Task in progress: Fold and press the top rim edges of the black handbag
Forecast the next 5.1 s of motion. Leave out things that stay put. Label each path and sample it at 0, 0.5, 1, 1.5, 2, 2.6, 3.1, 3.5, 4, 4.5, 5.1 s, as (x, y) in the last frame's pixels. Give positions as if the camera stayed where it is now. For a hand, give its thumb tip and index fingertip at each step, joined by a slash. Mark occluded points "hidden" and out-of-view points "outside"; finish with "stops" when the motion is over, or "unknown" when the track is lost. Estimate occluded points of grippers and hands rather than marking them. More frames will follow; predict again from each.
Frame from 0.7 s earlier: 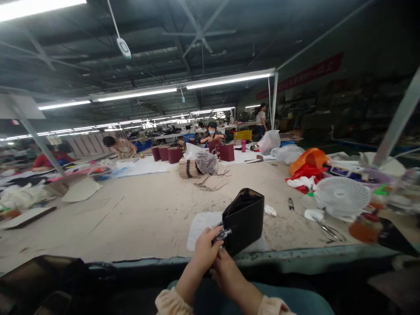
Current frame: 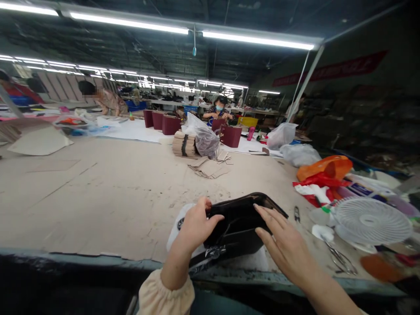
black handbag: (241, 227) (238, 223) (232, 223) (233, 225) (226, 226) (232, 224) (233, 223) (233, 224) (237, 223) stops
left hand: (219, 218)/(213, 209) (213, 217)/(208, 216) (213, 213)/(213, 207) (213, 212)/(213, 208) (214, 212)/(215, 208) (212, 209)/(215, 209) (213, 209)/(213, 209) (215, 211)/(213, 204) (209, 209)/(209, 200) (217, 210)/(220, 205) (184, 196)/(190, 206)
right hand: (259, 230)/(255, 208) (269, 229)/(260, 224) (246, 204)/(248, 200) (261, 211)/(257, 214) (238, 215)/(235, 209) (238, 210)/(236, 211) (237, 204)/(239, 207) (238, 204)/(240, 208) (241, 205)/(243, 208) stops

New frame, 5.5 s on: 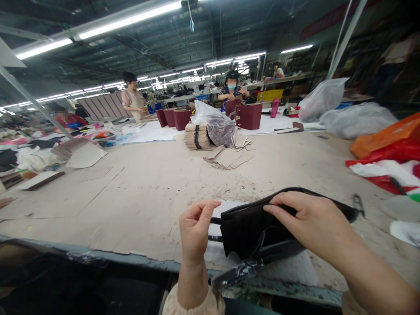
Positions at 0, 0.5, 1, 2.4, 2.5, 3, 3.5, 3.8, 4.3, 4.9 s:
black handbag: (266, 229) (269, 231) (269, 230) (266, 229) (267, 229) (266, 229) (268, 232) (271, 235) (274, 245) (281, 238)
left hand: (213, 205)/(218, 204) (237, 212)/(239, 210) (236, 210)/(236, 210) (236, 209)/(234, 207) (236, 210)/(234, 207) (236, 210)/(236, 208) (236, 208)/(236, 208) (236, 206)/(235, 208) (248, 222)/(243, 214) (261, 203)/(254, 209)
right hand: (269, 206)/(272, 209) (269, 204)/(271, 209) (268, 203)/(271, 208) (267, 201)/(270, 207) (267, 201)/(270, 206) (267, 200)/(271, 206) (266, 199)/(272, 206) (265, 199)/(270, 191) (267, 202)/(268, 200) (279, 207)/(275, 188)

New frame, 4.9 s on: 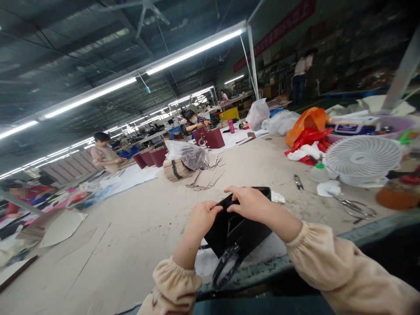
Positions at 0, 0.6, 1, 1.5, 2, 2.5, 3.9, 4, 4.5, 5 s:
left hand: (222, 208)/(221, 214) (223, 207)/(222, 215) (223, 208)/(220, 216) (223, 208)/(221, 215) (223, 208)/(220, 216) (232, 204)/(230, 209) (237, 202)/(237, 204) (240, 201)/(238, 199) (240, 197)/(237, 203) (240, 197)/(237, 204)
right hand: (230, 206)/(227, 194) (236, 198)/(232, 191) (235, 197)/(234, 196) (236, 200)/(233, 193) (235, 197)/(234, 196) (237, 197)/(235, 195) (249, 190)/(246, 186) stops

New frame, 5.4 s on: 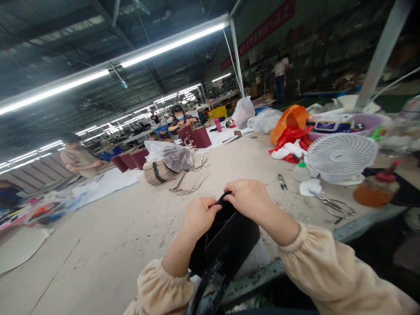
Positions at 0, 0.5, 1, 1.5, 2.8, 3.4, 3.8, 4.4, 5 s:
black handbag: (226, 240) (225, 242) (227, 244) (226, 239) (203, 267) (202, 254) (201, 260) (202, 251) (201, 251)
left hand: (219, 207)/(214, 216) (222, 204)/(220, 209) (219, 200)/(215, 207) (217, 205)/(215, 210) (166, 273)/(153, 305) (209, 226)/(203, 223) (202, 224)/(198, 234) (204, 216)/(198, 225) (204, 216)/(199, 224)
right hand: (227, 196)/(227, 194) (227, 196)/(227, 194) (232, 197)/(229, 182) (214, 305)/(207, 267) (221, 220)/(215, 216) (217, 217)/(212, 208) (217, 220)/(212, 214) (218, 213)/(214, 199) (227, 202)/(221, 195)

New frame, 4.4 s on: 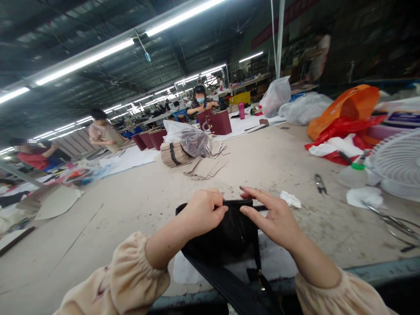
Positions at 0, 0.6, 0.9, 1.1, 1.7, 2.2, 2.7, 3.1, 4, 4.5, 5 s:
black handbag: (222, 249) (220, 248) (219, 246) (219, 246) (218, 244) (220, 243) (218, 243) (218, 242) (220, 236) (219, 238) (223, 239)
left hand: (226, 208)/(219, 217) (226, 208)/(219, 216) (226, 207)/(219, 215) (226, 207)/(220, 215) (225, 206)/(218, 215) (225, 207)/(217, 214) (223, 208)/(216, 213) (218, 215)/(221, 208) (198, 218)/(183, 213) (190, 256)/(185, 265) (216, 222)/(206, 209)
right hand: (244, 209)/(240, 191) (258, 197)/(251, 188) (244, 205)/(236, 197) (245, 205)/(236, 202) (267, 191)/(262, 198) (242, 204)/(239, 197) (243, 202)/(241, 203) (243, 201)/(243, 201) (243, 202)/(244, 200) (243, 199)/(244, 198) (241, 200)/(241, 200)

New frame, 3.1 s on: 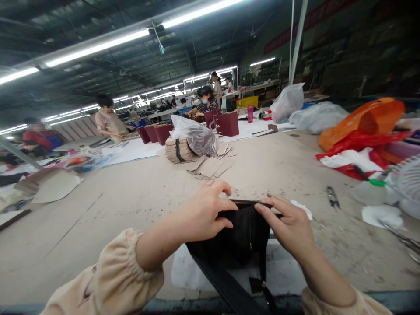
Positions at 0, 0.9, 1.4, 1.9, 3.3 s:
black handbag: (230, 249) (232, 243) (234, 246) (237, 247) (231, 241)
left hand: (233, 221)/(236, 212) (209, 221)/(192, 213) (203, 264)/(198, 273) (233, 229)/(221, 212) (222, 201)/(217, 205)

